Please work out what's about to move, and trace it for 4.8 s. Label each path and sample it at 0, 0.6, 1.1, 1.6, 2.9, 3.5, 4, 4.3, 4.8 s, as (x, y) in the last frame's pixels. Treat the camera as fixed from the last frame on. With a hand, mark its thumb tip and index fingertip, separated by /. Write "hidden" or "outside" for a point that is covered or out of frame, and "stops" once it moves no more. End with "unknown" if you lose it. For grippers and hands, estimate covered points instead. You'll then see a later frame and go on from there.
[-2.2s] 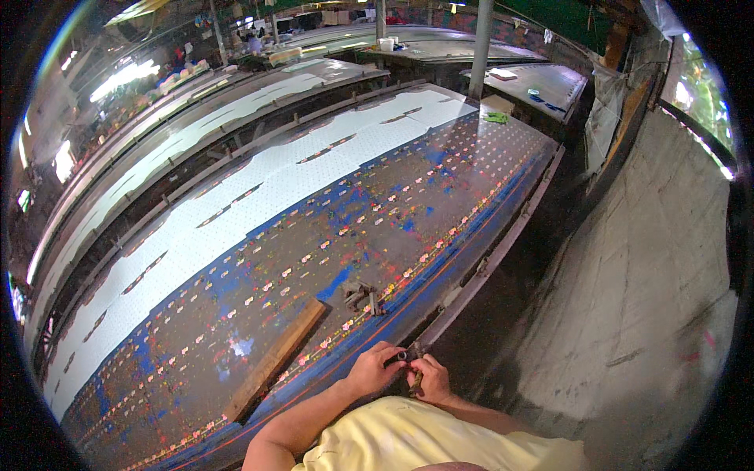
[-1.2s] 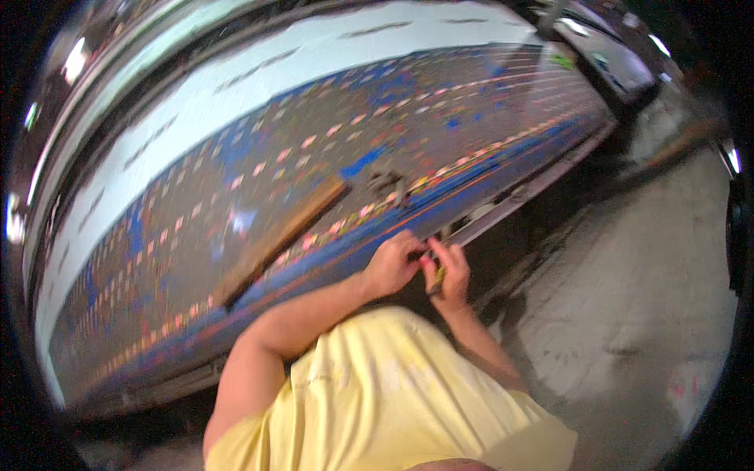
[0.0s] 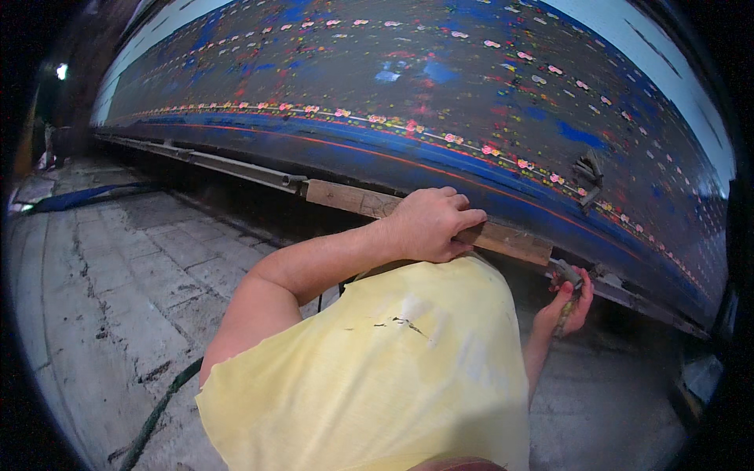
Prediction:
wooden plank: (430, 221) (424, 216) (426, 217) (426, 215) (428, 224) (428, 221) (429, 220) (431, 220) (408, 223)
yellow-handled pliers: (570, 304) (538, 292) (530, 281) (529, 278) (501, 300) (496, 296) (502, 291) (497, 305) (496, 297)
metal rail stop clamp: (563, 272) (535, 262) (529, 260) (530, 258) hidden hidden hidden hidden hidden
left hand: (465, 250)/(481, 219) (432, 236)/(449, 210) (431, 236)/(447, 207) (433, 237)/(449, 209) (507, 249)/(523, 246) (512, 250)/(521, 244) stops
right hand: (569, 281)/(580, 269) (531, 273)/(543, 256) (521, 267)/(532, 251) (523, 263)/(532, 250) (501, 291)/(512, 284) (501, 289)/(508, 283) (503, 278)/(492, 272) (495, 285)/(498, 288) (500, 283)/(510, 284)

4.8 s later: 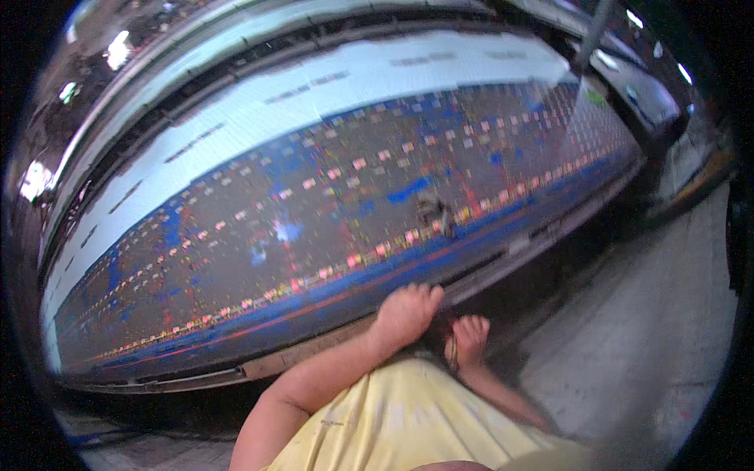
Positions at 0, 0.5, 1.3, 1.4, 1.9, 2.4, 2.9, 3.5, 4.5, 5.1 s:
wooden plank: (336, 347) (337, 339) (333, 341) (333, 338) (340, 337) (364, 344) (320, 276) (322, 261) stops
yellow-handled pliers: (451, 343) (456, 336) (472, 321) (484, 306) (482, 313) (501, 296) (541, 285) (562, 257) (542, 268) (570, 241)
left hand: (427, 307)/(430, 297) (430, 306)/(435, 295) (419, 306)/(415, 292) (407, 316)/(398, 299) (409, 324)/(398, 304) (413, 357)/(414, 325) (368, 287)/(381, 258) (407, 244)/(416, 218) (541, 240)/(545, 229) (544, 238)/(544, 228)
right hand: (446, 332)/(452, 326) (440, 326)/(442, 328) (464, 309)/(451, 319) (479, 295)/(467, 301) (472, 304)/(465, 291) (491, 285)/(488, 275) (531, 276)/(529, 267) (560, 260)/(557, 257) (541, 278)/(541, 272) (557, 238)/(560, 221)

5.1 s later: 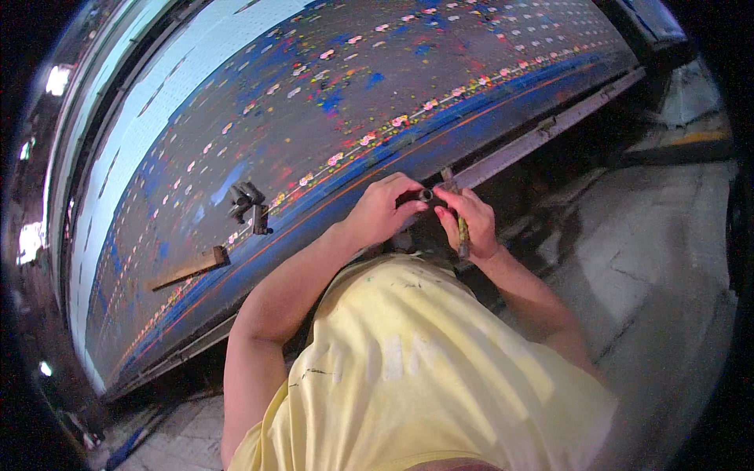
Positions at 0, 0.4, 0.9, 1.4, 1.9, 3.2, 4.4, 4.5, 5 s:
wooden plank: (191, 268) (191, 268) (186, 270) (193, 243) (308, 250) (339, 247) (326, 258) stops
yellow-handled pliers: (458, 217) (445, 201) (505, 172) (446, 224) (480, 200) (447, 210) (456, 230) (463, 230) (464, 234)
metal rail stop clamp: (425, 195) (423, 200) (484, 166) (423, 210) (454, 185) (433, 193) (429, 192) (429, 192) hidden
left hand: (418, 209)/(419, 192) (363, 228)/(365, 207) (192, 278)/(183, 249) (194, 263)/(183, 242) (331, 256)/(320, 221) (359, 257)/(354, 213) (417, 216)/(426, 159) (417, 215)/(428, 162) (421, 205)/(434, 186)
right hand: (437, 210)/(436, 189) (420, 207)/(426, 183) (485, 164)/(490, 158) (425, 221)/(429, 205) (460, 190)/(467, 173) (438, 204)/(426, 183) (433, 226)/(435, 226) (439, 222)/(439, 221) (459, 232)/(458, 217)

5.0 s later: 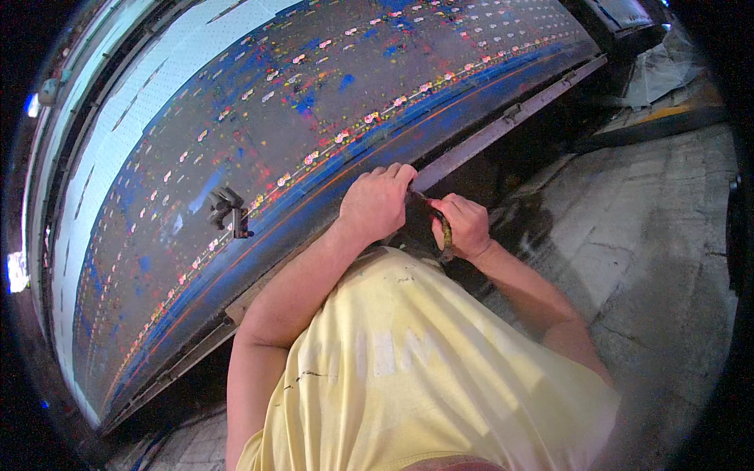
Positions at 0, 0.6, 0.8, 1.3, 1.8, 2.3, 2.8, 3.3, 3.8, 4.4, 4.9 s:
wooden plank: (309, 251) (311, 245) (315, 242) (315, 242) (306, 252) (308, 243) (323, 221) (334, 217) (323, 241) (326, 237) (156, 200)
yellow-handled pliers: (441, 220) (438, 222) (439, 219) (429, 221) (453, 214) (433, 226) (442, 236) (441, 221) (466, 207) (451, 190) (488, 160)
left hand: (397, 196)/(407, 176) (396, 198)/(408, 180) (397, 200)/(408, 181) (395, 196)/(405, 178) (397, 198)/(409, 174) (397, 197)/(407, 177) (399, 206)/(409, 187) (397, 207)/(406, 187) (382, 217)/(368, 194) (386, 227)/(377, 201) (217, 187)/(217, 142)
right hand: (435, 219)/(433, 204) (425, 218)/(432, 217) (427, 211)/(427, 217) (428, 209)/(421, 222) (441, 208)/(441, 184) (431, 220)/(426, 204) (423, 227)/(424, 218) (426, 214)/(416, 216) (447, 200)/(446, 185) (434, 186)/(435, 197) (476, 153)/(466, 160)

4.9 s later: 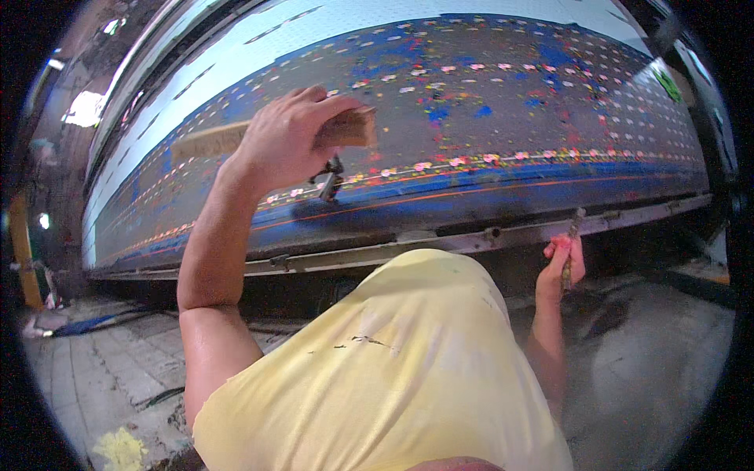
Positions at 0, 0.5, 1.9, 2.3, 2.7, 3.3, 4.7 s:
wooden plank: (273, 135) (258, 169) (558, 97) (582, 106) stops
yellow-handled pliers: (570, 250) (548, 244) (619, 258) (609, 261) (609, 258) (590, 254) (605, 257)
bunch of spare metal clamps: (329, 177) (329, 177) (571, 111) (592, 116) stops
left hand: (332, 151)/(350, 112) (268, 196)/(266, 184) (563, 123)/(535, 92) (586, 203)/(598, 183) (590, 232)/(600, 214) (594, 227)/(597, 214) (597, 223)/(603, 209)
right hand: (564, 238)/(553, 239) (537, 233)/(532, 235) (609, 260)/(616, 265) (604, 258)/(603, 270) (611, 249)/(601, 265) (586, 262)/(591, 262) (593, 257)/(592, 250)

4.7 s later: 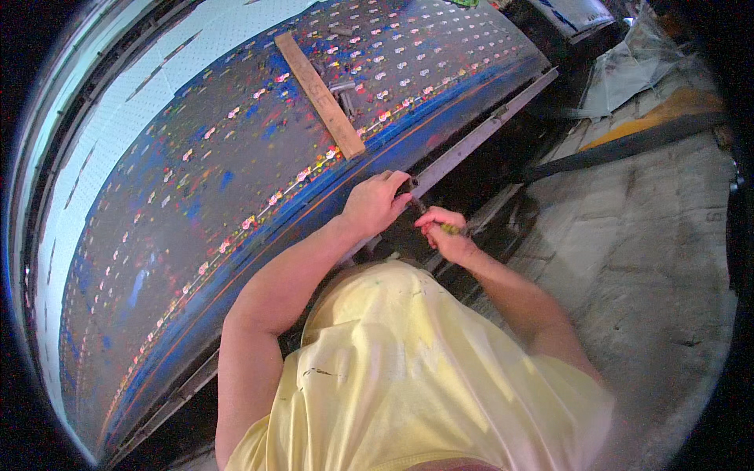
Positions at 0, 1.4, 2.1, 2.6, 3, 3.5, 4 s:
wooden plank: (320, 95) (295, 88) (368, 221) (369, 224) (372, 216) (370, 216) (377, 211)
yellow-handled pliers: (438, 221) (500, 146) (496, 144) (484, 152) (478, 164) (467, 159) (462, 163)
metal rail stop clamp: (410, 185) (479, 133) (467, 139) (455, 150) (458, 154) (451, 151) (446, 154)
left hand: (405, 198)/(405, 180) (287, 79)/(277, 82) (397, 217)/(385, 195) (387, 224)/(376, 203) (382, 226)/(368, 204) (380, 229)/(366, 203) (413, 205)/(402, 160)
right hand: (425, 230)/(418, 225) (475, 144)/(480, 129) (475, 139)/(475, 125) (462, 152)/(461, 137) (458, 163)/(458, 147) (448, 162)/(448, 146) (445, 165)/(443, 148)

